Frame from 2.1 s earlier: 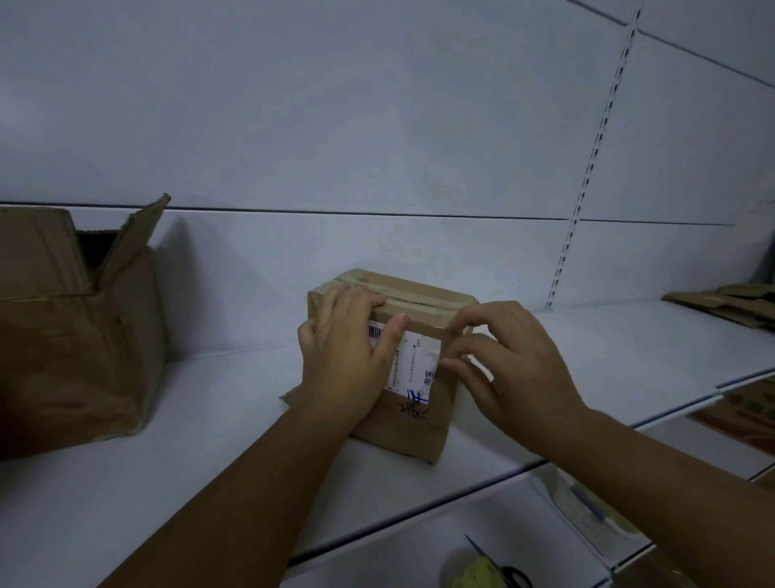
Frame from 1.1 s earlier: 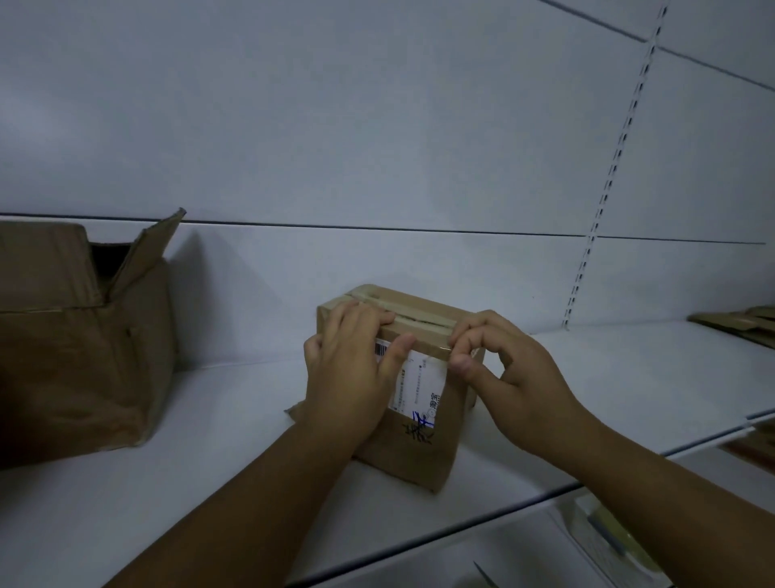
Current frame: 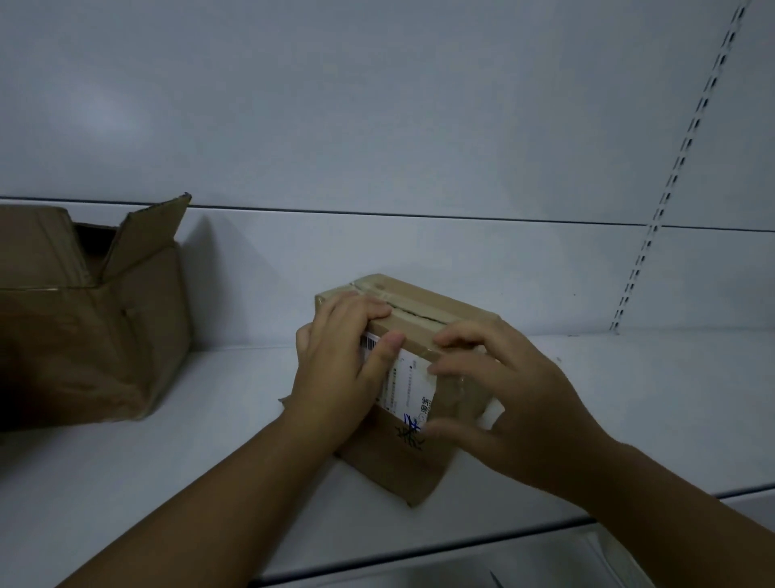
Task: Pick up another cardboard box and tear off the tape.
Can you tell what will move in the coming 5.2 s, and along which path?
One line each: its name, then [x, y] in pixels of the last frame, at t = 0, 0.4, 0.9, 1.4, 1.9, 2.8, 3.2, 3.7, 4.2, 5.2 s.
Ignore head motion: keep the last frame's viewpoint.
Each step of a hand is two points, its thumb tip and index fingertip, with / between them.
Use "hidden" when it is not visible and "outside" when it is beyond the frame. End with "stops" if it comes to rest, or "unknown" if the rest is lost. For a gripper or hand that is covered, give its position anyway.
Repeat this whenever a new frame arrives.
small cardboard box with white shipping label: [407, 382] [405, 382] [414, 383] [416, 377] [428, 376] [438, 385] [421, 382] [417, 375] [415, 372] [428, 367]
strip of clear packing tape: [414, 310] [414, 310] [446, 326] [410, 323] [420, 336] [423, 333] [400, 331] [399, 329] [392, 329] [431, 321]
left hand: [398, 325]/[395, 309] [397, 324]/[393, 308] [391, 319]/[396, 312] [352, 264]/[366, 262] [422, 358]/[415, 340] [425, 340]/[408, 307] [399, 395]/[378, 331] [403, 376]/[382, 344] [401, 372]/[379, 331] [391, 369]/[390, 354]
right hand: [422, 412]/[432, 364] [436, 363]/[430, 369] [526, 295]/[503, 315] [447, 392]/[422, 326] [430, 399]/[409, 329] [457, 330]/[434, 334] [402, 352]/[407, 354] [415, 332]/[427, 354] [397, 313]/[403, 348] [439, 289]/[432, 314]

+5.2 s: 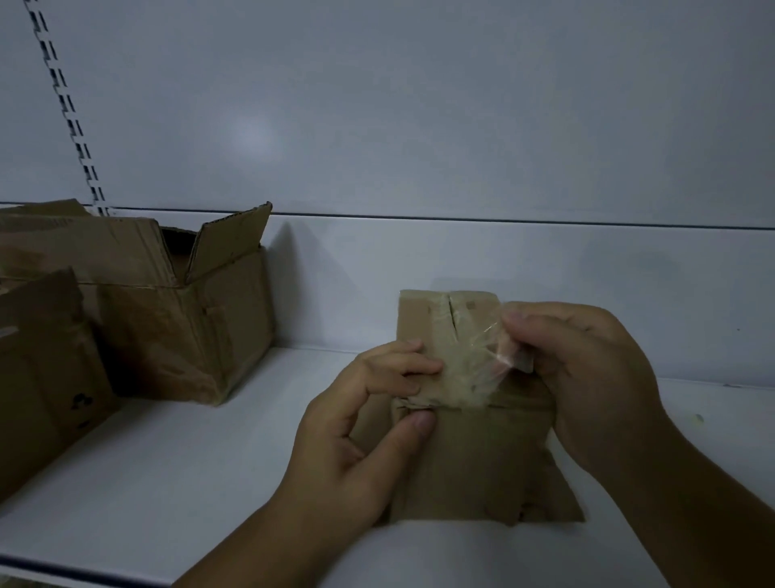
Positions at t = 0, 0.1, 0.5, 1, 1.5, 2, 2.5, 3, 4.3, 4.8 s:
small cardboard box with white shipping label: [470, 415] [472, 415] [477, 419] [465, 401] [476, 427] [493, 426] [481, 425] [479, 424] [476, 422] [493, 428]
strip of clear packing tape: [478, 358] [489, 356] [533, 351] [461, 318] [461, 318] [461, 318] [392, 344] [383, 332] [385, 311] [415, 314]
left hand: [425, 408]/[422, 392] [426, 404]/[430, 383] [427, 405]/[444, 393] [388, 362]/[403, 346] [380, 405]/[357, 349] [386, 431]/[368, 385] [370, 408]/[381, 412] [369, 404]/[375, 387] [390, 263]/[403, 230] [425, 403]/[411, 365]
right hand: [495, 319]/[481, 350] [486, 333]/[495, 342] [572, 281]/[604, 312] [536, 333]/[527, 308] [464, 381]/[465, 344] [457, 389]/[437, 357] [429, 400]/[430, 351] [428, 404]/[430, 352] [452, 409]/[440, 372] [452, 390]/[451, 303]

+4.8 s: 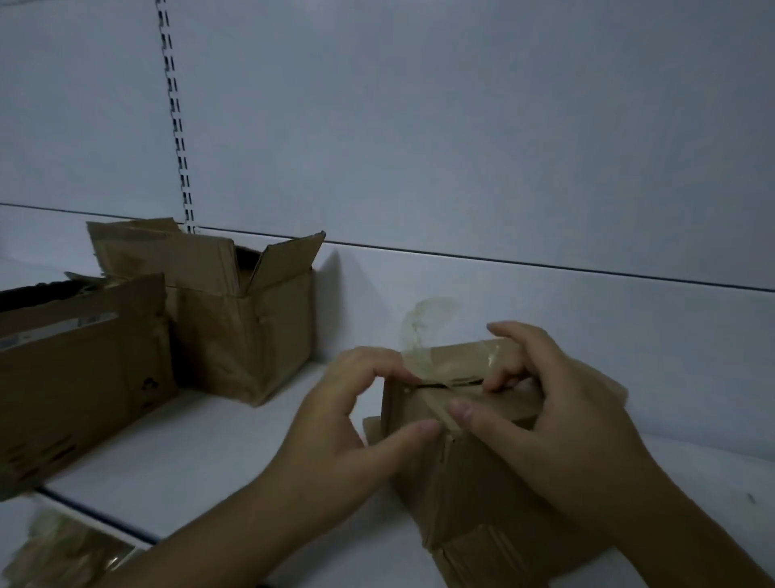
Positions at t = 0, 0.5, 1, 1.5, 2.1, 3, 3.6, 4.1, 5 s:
small cardboard box with white shipping label: [496, 455] [503, 442] [521, 444] [432, 449] [426, 448] [426, 444] [417, 434] [418, 433] [422, 438]
strip of clear packing tape: [434, 339] [500, 320] [566, 332] [526, 331] [600, 318] [539, 359] [544, 317] [544, 317] [535, 345]
left hand: [435, 422]/[427, 386] [459, 421]/[448, 367] [443, 411]/[453, 380] [464, 326]/[489, 319] [471, 343]/[487, 354] [523, 416]/[554, 347] [487, 339]/[512, 359] [490, 340]/[514, 355] [503, 420]/[516, 363]
right hand: [458, 411]/[470, 334] [497, 309]/[496, 348] [615, 294]/[597, 308] [581, 292]/[565, 315] [641, 274]/[618, 279] [606, 294]/[552, 335] [442, 438]/[460, 386] [479, 413]/[473, 386] [526, 375]/[510, 396]

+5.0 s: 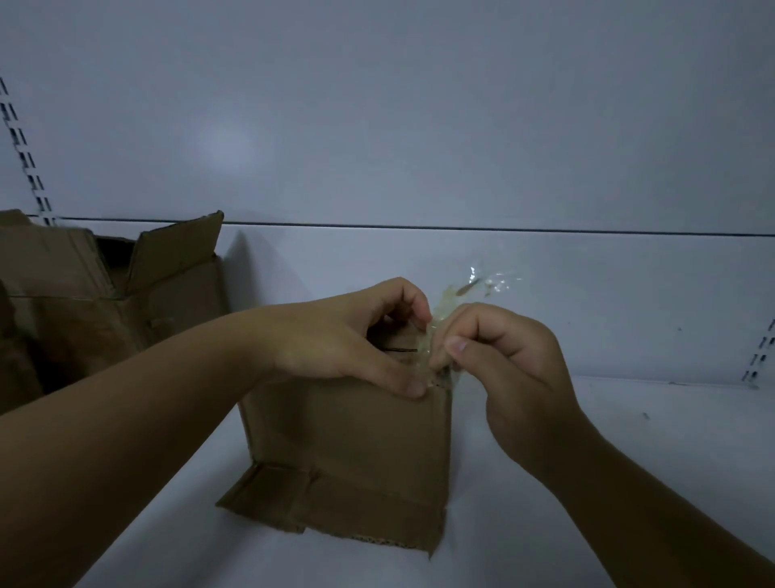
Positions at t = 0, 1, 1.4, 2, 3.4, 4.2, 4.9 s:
small cardboard box with white shipping label: [349, 424] [352, 427] [350, 433] [405, 413] [459, 417] stops
strip of clear packing tape: [454, 309] [458, 321] [459, 318] [400, 351] [400, 351] [351, 325] [341, 326]
left hand: [427, 391]/[439, 330] [463, 428]/[444, 326] [480, 416]/[430, 357] [368, 409]/[371, 336] [352, 389]/[345, 429] [339, 357]/[328, 385] [363, 370]/[351, 424]
right hand: [445, 342]/[432, 366] [517, 274]/[486, 286] [534, 247]/[477, 250] [437, 341]/[413, 350] [412, 367]/[416, 337] [382, 378]/[384, 350] [381, 376]/[383, 342]

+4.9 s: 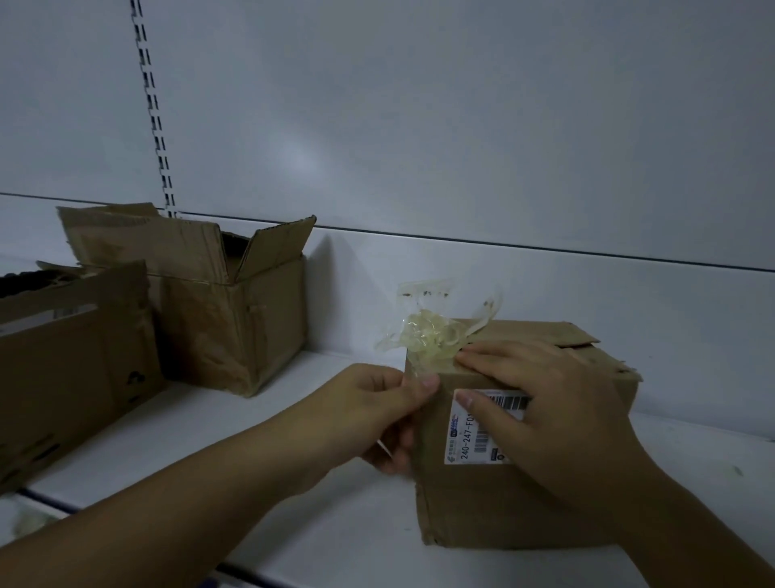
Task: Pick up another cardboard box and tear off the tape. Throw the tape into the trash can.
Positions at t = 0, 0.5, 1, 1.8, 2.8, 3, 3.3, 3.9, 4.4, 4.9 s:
small cardboard box with white shipping label: [515, 434] [513, 432] [506, 433] [498, 435] [509, 421] [486, 388] stops
strip of clear packing tape: [430, 330] [431, 329] [440, 329] [421, 311] [269, 320] [321, 310] [513, 362] hidden hidden outside
left hand: [446, 374]/[429, 424] [431, 375]/[439, 424] [426, 303]/[427, 390] [420, 285]/[423, 288] [294, 279]/[322, 290] [327, 252]/[361, 273] [521, 353]/[570, 375] unknown
right hand: [459, 383]/[458, 351] [459, 380]/[458, 352] [463, 380]/[458, 351] [466, 385]/[461, 358] [454, 359]/[463, 331] [331, 386]/[359, 228] [482, 376]/[484, 328] unknown

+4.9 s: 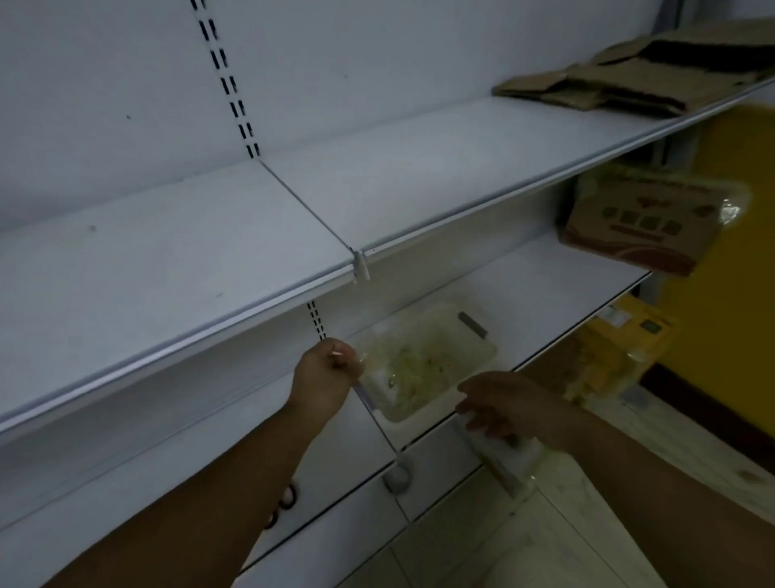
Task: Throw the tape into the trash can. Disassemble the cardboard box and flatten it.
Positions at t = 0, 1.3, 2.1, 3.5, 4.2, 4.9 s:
strip of clear packing tape: [369, 370] [423, 367] [423, 375] hidden hidden hidden
left hand: [352, 373]/[355, 364] [439, 395]/[436, 369] [393, 374]/[404, 351] outside outside outside
right hand: [460, 384]/[455, 391] [466, 423]/[462, 389] [475, 434]/[477, 406] outside outside outside

